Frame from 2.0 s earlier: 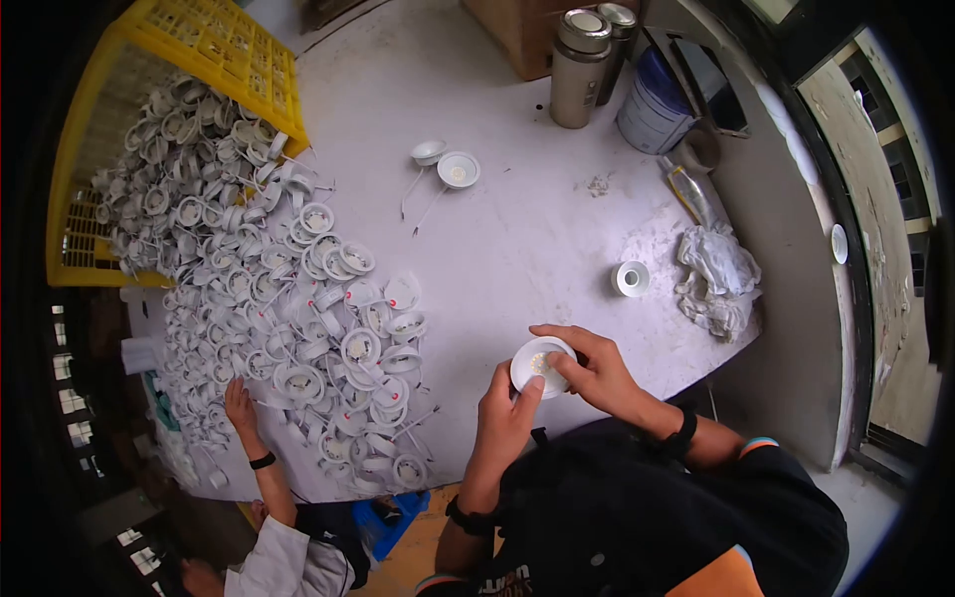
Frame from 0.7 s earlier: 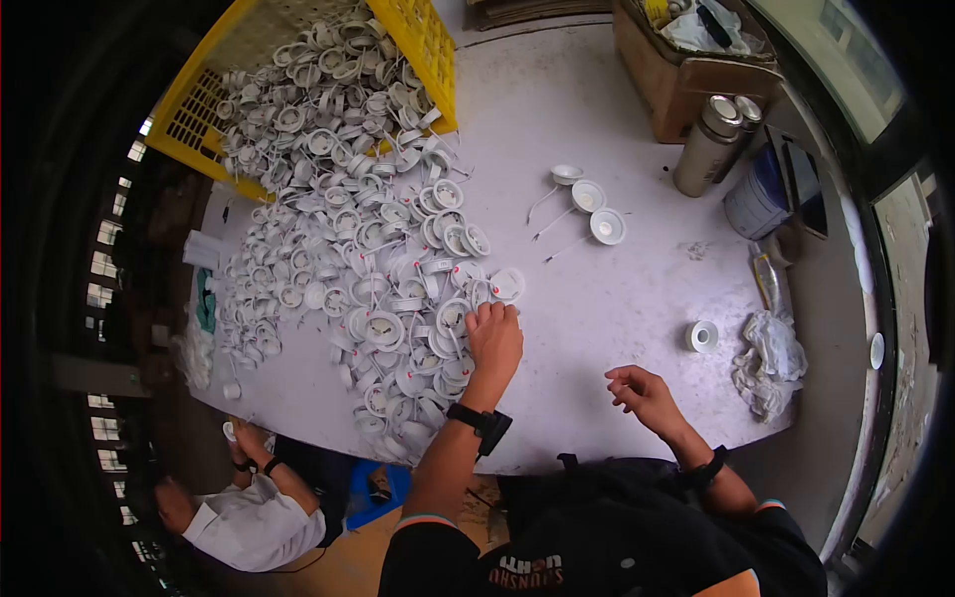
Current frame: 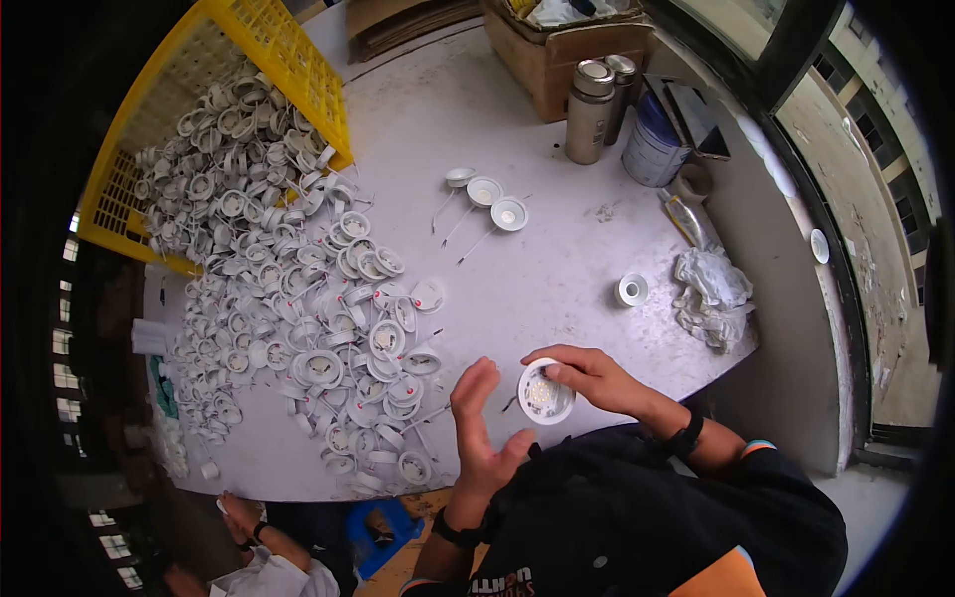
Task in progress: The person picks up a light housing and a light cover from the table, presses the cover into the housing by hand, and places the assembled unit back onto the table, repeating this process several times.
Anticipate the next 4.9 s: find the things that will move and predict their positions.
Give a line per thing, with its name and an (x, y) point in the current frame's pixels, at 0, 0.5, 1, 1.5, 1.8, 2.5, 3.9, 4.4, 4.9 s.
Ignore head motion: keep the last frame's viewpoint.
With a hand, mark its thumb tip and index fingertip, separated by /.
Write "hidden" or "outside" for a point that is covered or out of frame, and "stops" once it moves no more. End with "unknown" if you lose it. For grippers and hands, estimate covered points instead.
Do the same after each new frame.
white round light housing: (546, 391) (555, 409) (584, 376) (571, 350) (569, 345) (568, 364) (560, 372) (568, 349) (530, 247)
white cone light cover: hidden hidden hidden (635, 286) (640, 275) (575, 364) (560, 373) (568, 349) (530, 247)
left hand: (527, 421)/(501, 376) (548, 412)/(541, 380) (565, 401)/(564, 399) (551, 380)/(556, 376) (547, 372)/(556, 369) (545, 390)/(555, 382) (547, 374)/(545, 370) (551, 369)/(545, 360) (524, 254)/(515, 263)
right hand: (549, 368)/(526, 361) (561, 395)/(556, 351) (584, 365)/(573, 354) (633, 309)/(642, 268) (637, 301)/(647, 271) (582, 403)/(574, 333) (571, 367)/(559, 337) (576, 345)/(566, 319) (585, 317)/(581, 300)

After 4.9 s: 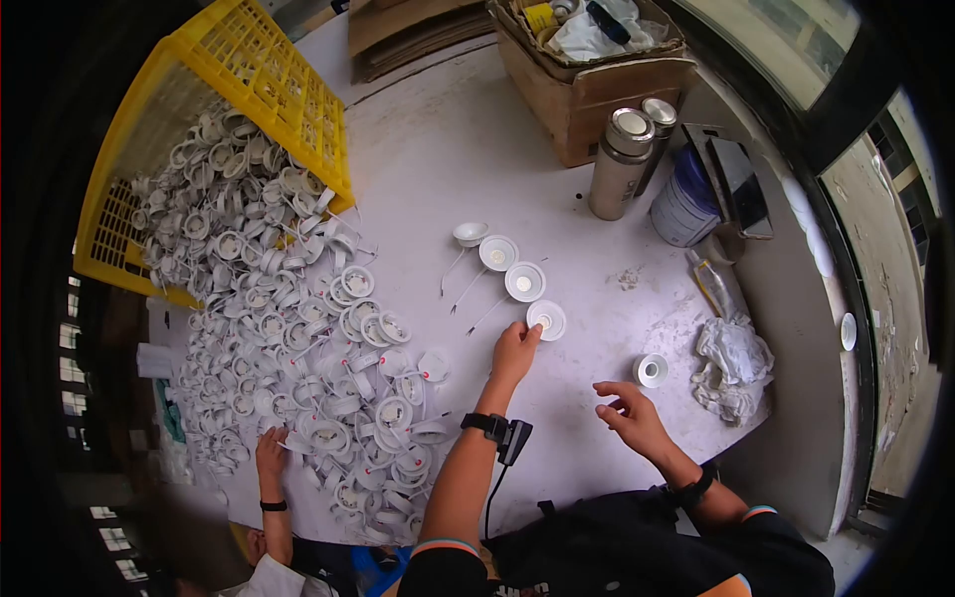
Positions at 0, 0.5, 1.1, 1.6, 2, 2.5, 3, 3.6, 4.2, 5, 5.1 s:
white round light housing: (546, 321) (550, 307) (550, 307) (551, 310) (563, 401) (572, 477) (565, 497) (575, 445) (560, 308) stops
white round light housing: (434, 364) (434, 364) (434, 364) (434, 364) (434, 364) (434, 364) (434, 364) (434, 364) (434, 364) (460, 400) (471, 417)
white cone light cover: (546, 321) (552, 307) (552, 307) (551, 309) (563, 401) (572, 479) (565, 499) (576, 446) (560, 308) stops
left hand: (539, 326)/(530, 332) (443, 365)/(436, 356) (471, 383)/(464, 368) (550, 322)/(534, 331) (553, 413)/(552, 397) (557, 487)/(548, 460) (552, 497)/(546, 469) (562, 458)/(556, 436) (560, 312)/(546, 313) (443, 406)/(441, 404) (456, 423)/(454, 417)
right hand: (599, 408)/(598, 387) (583, 435)/(578, 416) (592, 397)/(587, 380) (574, 318)/(578, 298) (567, 398)/(563, 364) (581, 469)/(570, 437) (582, 487)/(566, 454) (590, 439)/(577, 411) (595, 385)/(590, 373) (566, 443)/(560, 435) (566, 444)/(560, 432)

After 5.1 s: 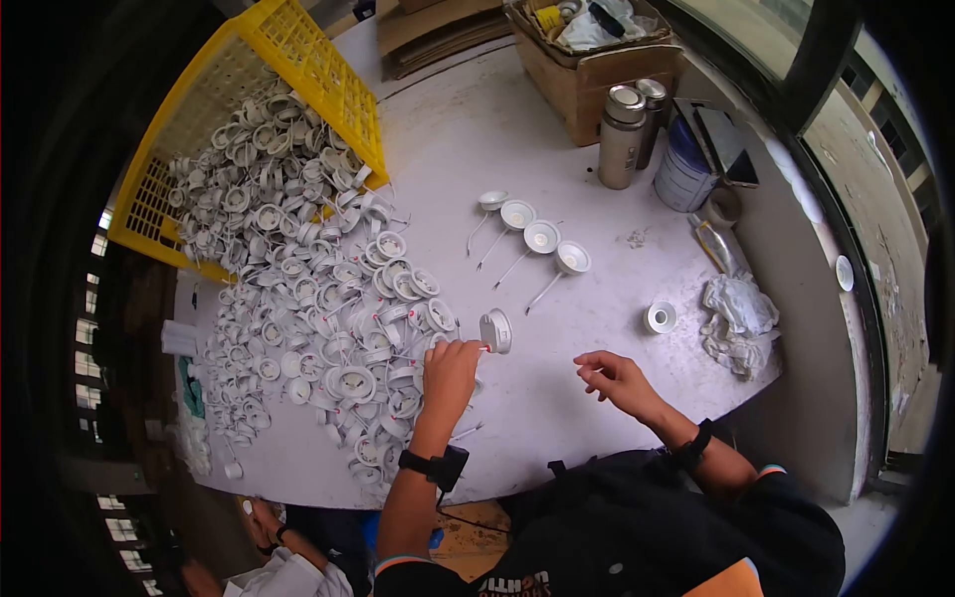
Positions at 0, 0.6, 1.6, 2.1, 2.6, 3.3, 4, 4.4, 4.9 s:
white round light housing: (495, 331) (579, 419) (566, 406) (579, 396) (585, 408) (592, 414) (593, 379) (588, 304) (583, 287)
white cone light cover: hidden hidden (663, 315) (664, 313) (596, 403) (592, 414) (594, 379) (588, 304) (583, 287)
left hand: (480, 355)/(478, 350) (561, 440)/(562, 428) (559, 411)/(566, 409) (567, 403)/(574, 400) (567, 421)/(576, 414) (578, 422)/(578, 416) (579, 385)/(579, 383) (582, 304)/(574, 314) (543, 376)/(530, 360)
right hand: (583, 372)/(577, 365) (573, 417)/(575, 405) (660, 337)/(672, 298) (661, 338)/(675, 303) (598, 438)/(592, 377) (604, 408)/(595, 378) (604, 374)/(595, 350) (614, 341)/(614, 321) (602, 366)/(598, 353)

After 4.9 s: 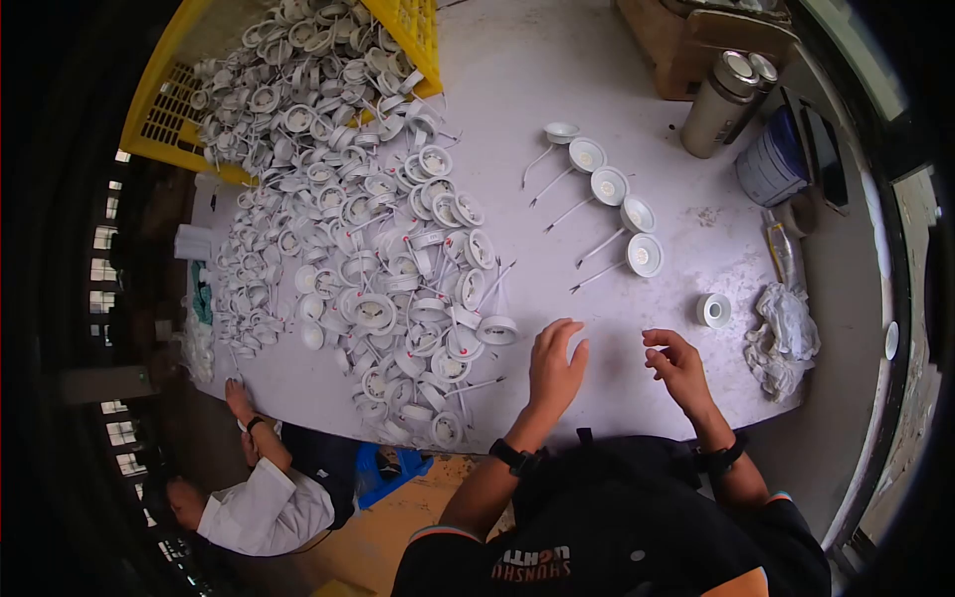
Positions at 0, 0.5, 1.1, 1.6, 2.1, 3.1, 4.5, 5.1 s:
white round light housing: (497, 330) (556, 351) (618, 411) (641, 397) (638, 384) (635, 396) (647, 316) (658, 294)
white cone light cover: hidden hidden hidden hidden (718, 311) (651, 407) (647, 316) (658, 294)
left hand: (584, 345)/(574, 324) (542, 342)/(537, 333) (592, 423)/(597, 412) (616, 406)/(621, 398) (620, 391)/(620, 392) (615, 408)/(623, 387) (637, 314)/(630, 309) (566, 372)/(563, 362)
right hand: (648, 351)/(646, 335) (609, 390)/(608, 363) (615, 421)/(612, 394) (639, 402)/(630, 374) (707, 332)/(730, 295) (638, 439)/(661, 370) (679, 336)/(672, 324) (662, 357)/(655, 349)

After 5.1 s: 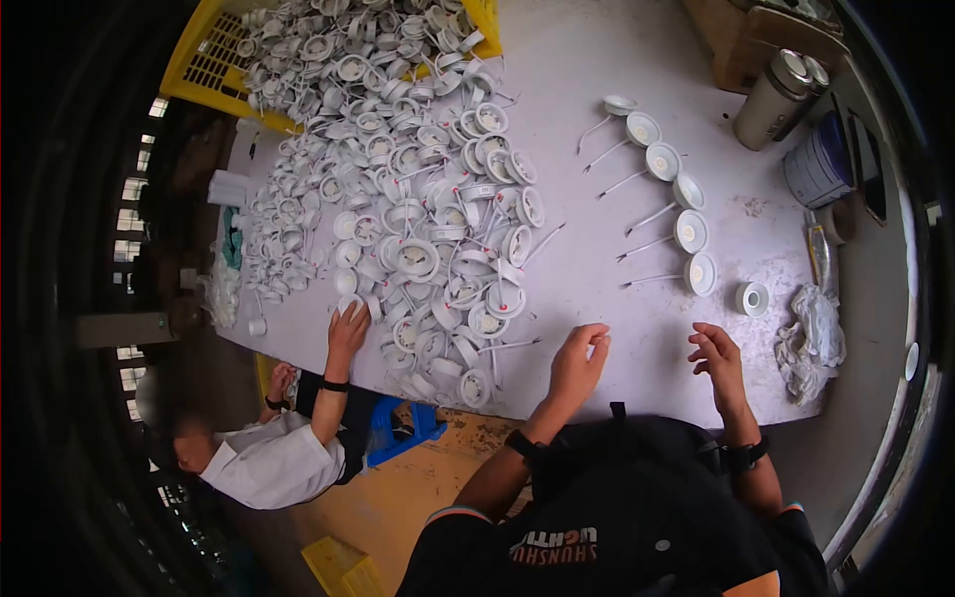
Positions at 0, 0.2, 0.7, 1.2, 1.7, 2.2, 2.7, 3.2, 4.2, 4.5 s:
white round light housing: (475, 388) (476, 389) (498, 394) (649, 405) (668, 388) (665, 362) (669, 355) (679, 369) (678, 368) (686, 337)
white cone light cover: hidden hidden hidden hidden hidden (760, 301) (765, 298) (700, 373) (681, 368) (687, 337)
left hand: (606, 339)/(604, 328) (493, 388)/(482, 380) (490, 399)/(479, 400) (642, 432)/(632, 399) (658, 403)/(654, 386) (657, 374)/(656, 363) (659, 365)/(660, 356) (668, 383)/(668, 364) (665, 370)/(661, 358) (675, 337)/(667, 333)
right hand: (701, 336)/(694, 328) (677, 355)/(672, 345) (646, 380)/(643, 365) (665, 406)/(659, 387) (663, 402)/(668, 369) (750, 322)/(775, 293) (752, 323)/(780, 290) (682, 410)/(715, 336) (695, 361)/(685, 338) (706, 332)/(697, 323)

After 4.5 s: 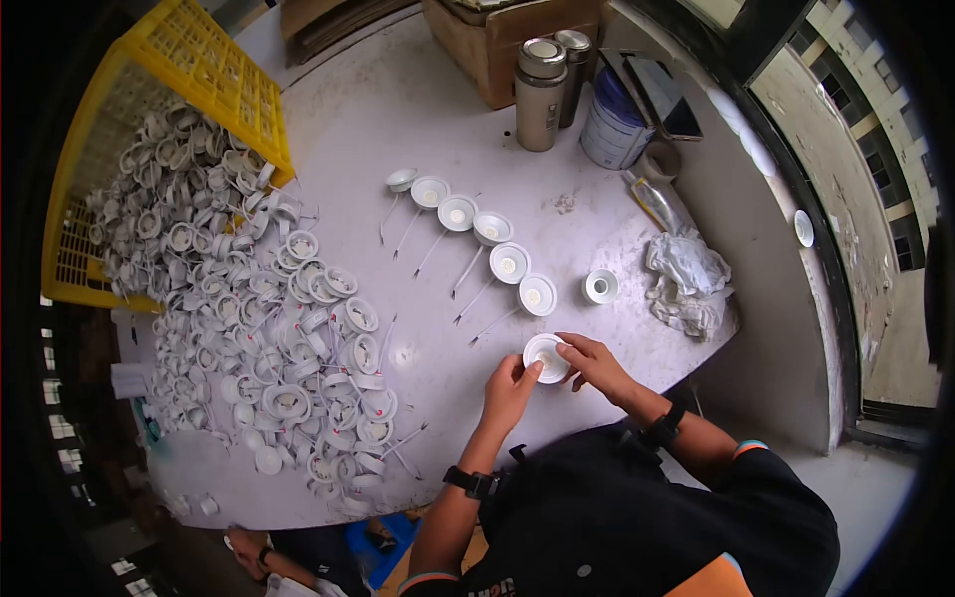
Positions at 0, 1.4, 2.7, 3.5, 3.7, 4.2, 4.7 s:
white round light housing: (548, 358) (557, 330) stops
white round light housing: hidden (390, 474) (513, 404) (526, 412) (526, 420) (532, 433) (524, 424)
white cone light cover: (548, 358) (557, 330) stops
white cone light cover: hidden hidden (606, 285) (543, 412) (529, 427) (531, 433) (524, 424)
left hand: (537, 364)/(531, 363) (417, 488)/(407, 479) (502, 424)/(505, 412) (517, 432)/(517, 410) (517, 439)/(515, 412) (515, 444)/(522, 425) (514, 430)/(513, 414)
right hand: (561, 346)/(554, 339) (484, 452)/(478, 442) (601, 309)/(610, 267) (559, 433)/(546, 368) (542, 453)/(525, 382) (536, 412)/(520, 387) (537, 412)/(518, 387)

